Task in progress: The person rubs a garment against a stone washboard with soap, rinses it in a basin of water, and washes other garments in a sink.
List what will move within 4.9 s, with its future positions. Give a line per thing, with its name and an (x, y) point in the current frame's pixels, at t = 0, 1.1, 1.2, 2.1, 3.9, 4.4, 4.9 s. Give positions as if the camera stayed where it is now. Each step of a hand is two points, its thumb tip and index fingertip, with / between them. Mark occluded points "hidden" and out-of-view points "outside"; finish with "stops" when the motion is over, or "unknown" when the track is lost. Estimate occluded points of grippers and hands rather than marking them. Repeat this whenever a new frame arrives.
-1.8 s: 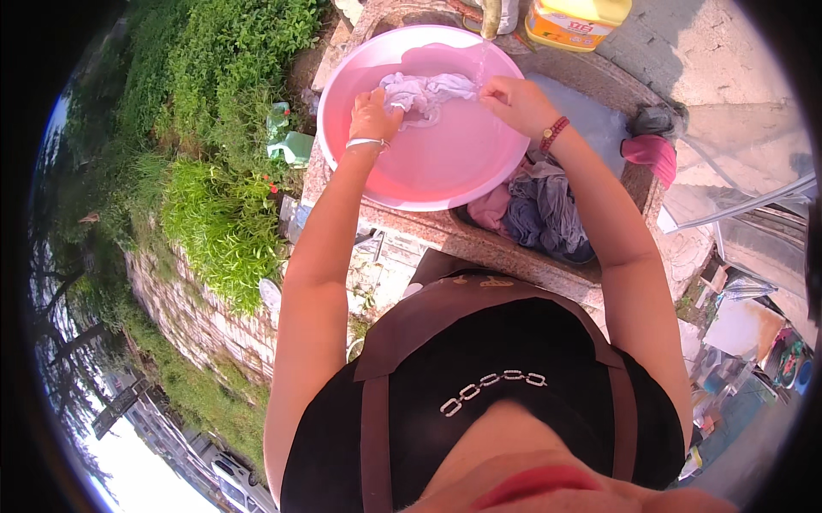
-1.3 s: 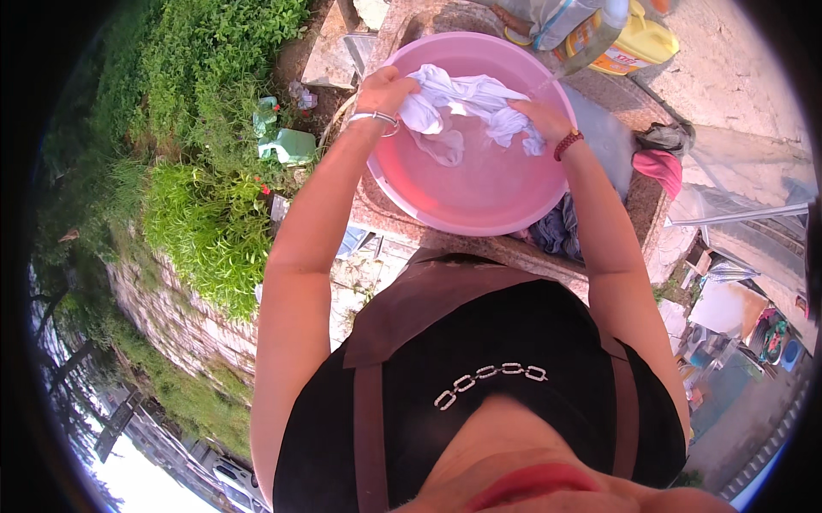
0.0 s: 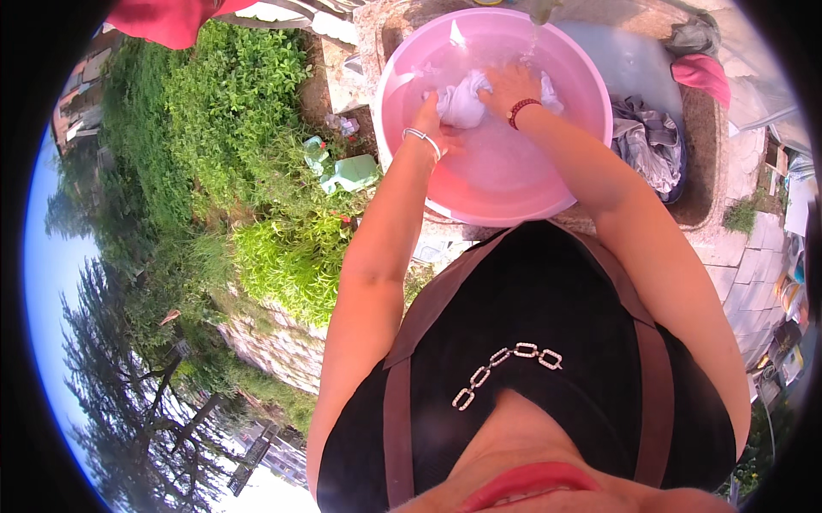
small white garment: (473, 99) (435, 114) (440, 99) (461, 57) (475, 160) (716, 234) (710, 226)
left hand: (435, 88)/(451, 101) (439, 74)/(465, 76) (424, 76)/(447, 79) (456, 63)/(434, 39) (462, 92)/(481, 110) (454, 102)/(465, 114) (452, 131)/(461, 137)
right hand: (483, 84)/(491, 73) (410, 114)/(427, 104) (425, 88)/(439, 74) (501, 54)/(500, 56) (470, 153)/(477, 147) (741, 204)/(739, 200) (718, 188)/(736, 183)

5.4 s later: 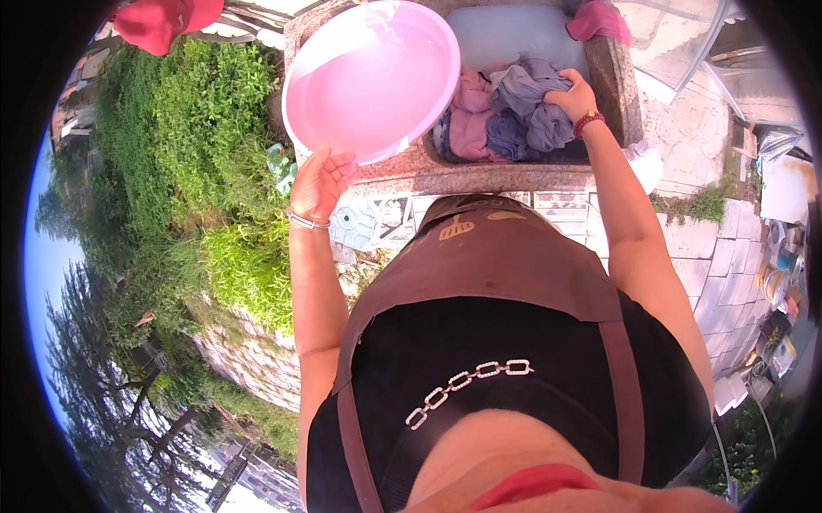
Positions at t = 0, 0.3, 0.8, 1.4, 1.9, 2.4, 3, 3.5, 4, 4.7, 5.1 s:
grey-blue garment: (533, 96) (490, 43) (378, 98) (400, 103) (378, 86) (397, 86) (397, 124) (375, 89) (412, 114) (393, 100) (424, 108)
left hand: (326, 145)/(339, 145) (326, 100)/(350, 103) (362, 86)/(344, 80) (399, 84)/(392, 82) (389, 82)/(374, 74) (398, 54)/(396, 69) (408, 100)/(410, 95) (371, 52)/(365, 53) (402, 95)/(402, 98) (400, 92)/(384, 77) (402, 81)/(401, 85)
right hand: (547, 96)/(558, 75) (537, 42)/(542, 10) (396, 77)/(394, 56) (400, 78)/(414, 75) (397, 85)/(405, 64) (413, 62)/(416, 57) (413, 88)/(428, 88) (393, 62)/(399, 67) (418, 88)/(425, 81) (396, 83)/(406, 64) (425, 72)/(432, 63)

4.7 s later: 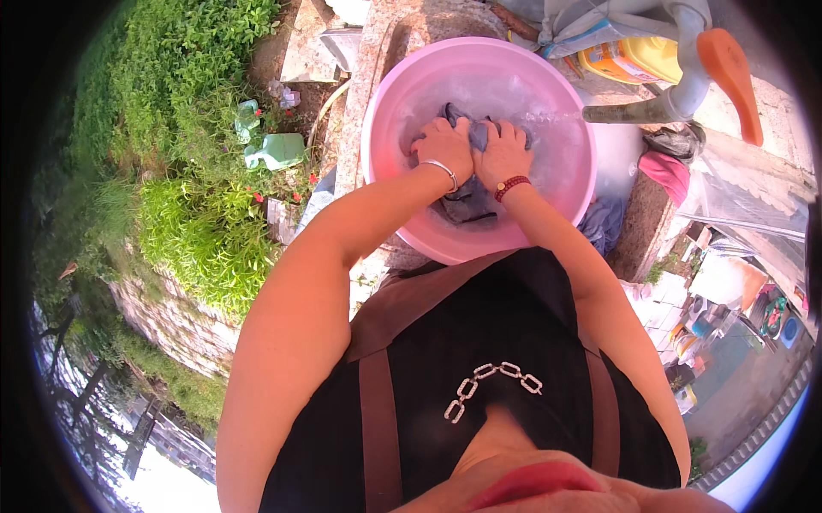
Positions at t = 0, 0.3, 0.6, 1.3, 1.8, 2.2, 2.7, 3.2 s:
grey-blue garment: (470, 167) (478, 167) (473, 141) (618, 98) (477, 150) (474, 159) (475, 140) (491, 125)
left hand: (473, 151)/(457, 120) (471, 130)/(460, 126) (456, 92)/(460, 84) (518, 142)/(509, 90) (456, 163)/(457, 122) (454, 140)/(445, 129) (490, 114)/(473, 64) (516, 144)/(522, 82)
right hand: (477, 143)/(494, 123) (482, 114)/(490, 104) (500, 93)/(507, 88) unknown

